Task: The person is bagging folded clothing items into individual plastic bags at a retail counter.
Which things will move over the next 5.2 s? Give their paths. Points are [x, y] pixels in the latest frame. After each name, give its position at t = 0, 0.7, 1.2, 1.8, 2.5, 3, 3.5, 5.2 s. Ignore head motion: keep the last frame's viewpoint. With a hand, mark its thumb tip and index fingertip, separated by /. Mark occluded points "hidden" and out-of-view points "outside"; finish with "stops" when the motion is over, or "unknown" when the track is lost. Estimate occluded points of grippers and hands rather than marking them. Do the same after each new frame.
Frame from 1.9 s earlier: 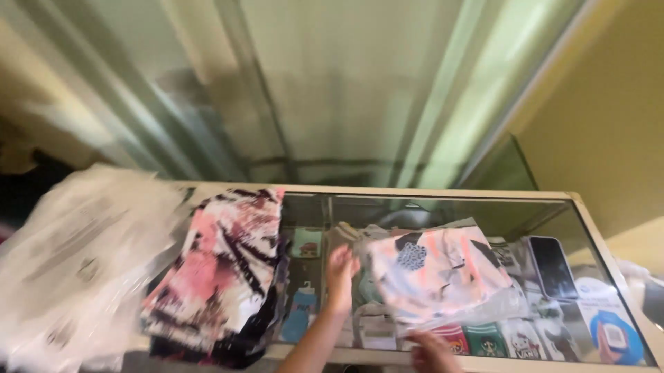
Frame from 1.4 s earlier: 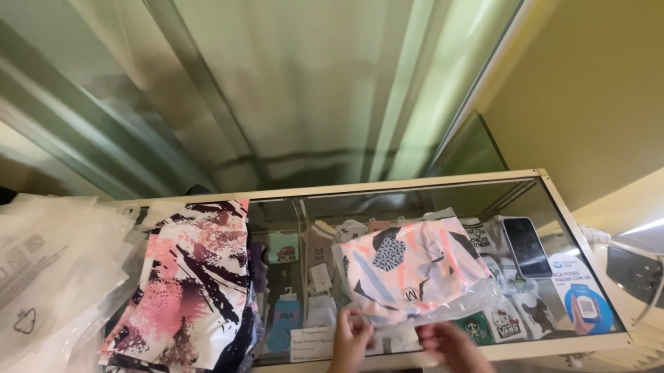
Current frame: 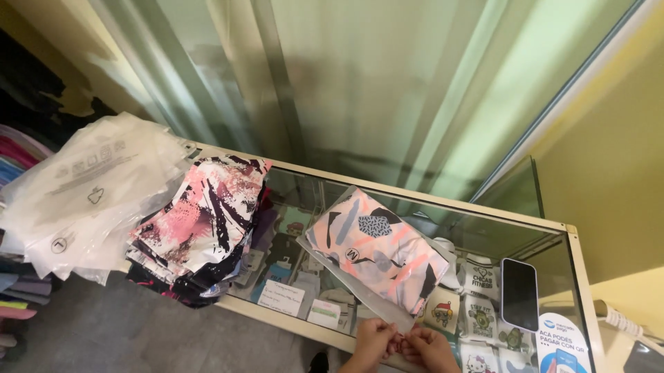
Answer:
peach abstract-print garment: [376, 249] [382, 257] [383, 262] [381, 263] [379, 258] [377, 261] [369, 275] [201, 216]
clear plastic bag marked M: [373, 256] [379, 266] [379, 270] [378, 267] [378, 262] [378, 271] [375, 272] [386, 274]
left hand: [396, 323]/[397, 338] [319, 278]/[322, 282] [317, 285]/[295, 273] [381, 343]/[388, 340] [433, 306]/[442, 286] [428, 295]/[426, 293] [397, 327]/[414, 313] [265, 207]/[247, 175]
right hand: [406, 333]/[405, 338] [438, 335]/[439, 342] [426, 348]/[437, 354] [402, 327]/[403, 331] [398, 320]/[399, 317] [437, 302]/[436, 296] [444, 289]/[442, 271] [443, 292]/[447, 271]

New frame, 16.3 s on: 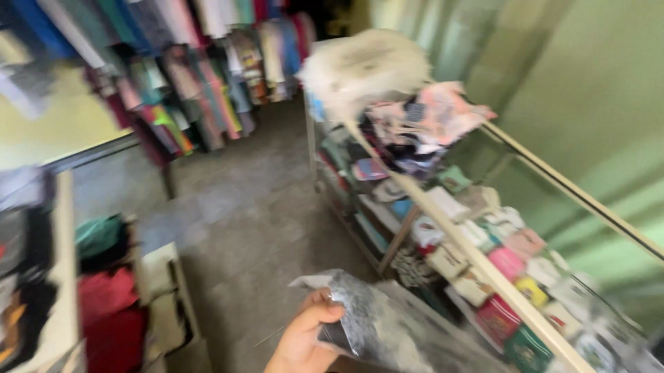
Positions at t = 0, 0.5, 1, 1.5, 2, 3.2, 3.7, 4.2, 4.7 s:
gray tie-dye garment: [389, 332] [496, 267] [536, 220] [556, 231] [532, 257] [548, 249] [550, 248] [557, 240] [562, 238]
clear plastic bag marked S: [399, 334] [501, 268] [535, 214] [559, 237] [533, 262] [542, 252] [545, 250] [553, 241] [559, 239]
left hand: [340, 311]/[338, 302] [471, 249]/[458, 248] [559, 180]/[552, 180] [560, 165]/[559, 164] [505, 241]/[512, 241] [516, 264]/[517, 266] [480, 203]/[481, 207] [500, 215]/[487, 204] [531, 274]/[543, 272]

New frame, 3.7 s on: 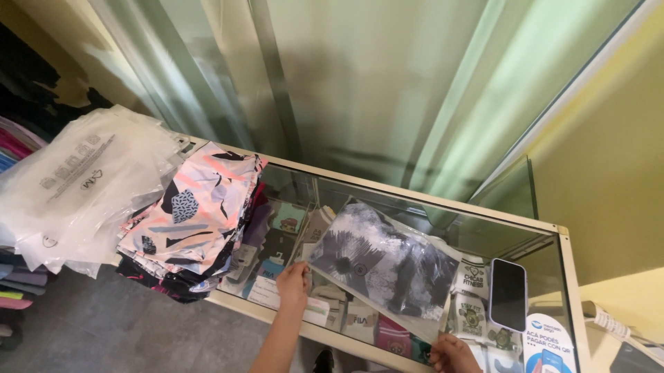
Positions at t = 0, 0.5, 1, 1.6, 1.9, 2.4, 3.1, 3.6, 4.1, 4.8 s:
gray tie-dye garment: [384, 264] [383, 260] [385, 259] [381, 256] [376, 260] [361, 272] [224, 297] [51, 297] [66, 226] [12, 272]
left hand: [304, 263]/[307, 267] [324, 272]/[311, 261] [378, 324]/[386, 312] [418, 304]/[433, 286] [419, 309]/[423, 299] [368, 317]/[377, 302] [110, 311]/[131, 274] outside outside outside
right hand: [431, 340]/[434, 346] [386, 329]/[391, 321] [394, 314]/[395, 315] [408, 309]/[409, 308] [447, 282]/[448, 263] [442, 282]/[444, 262] [441, 289]/[440, 265] [445, 287]/[444, 263] stops

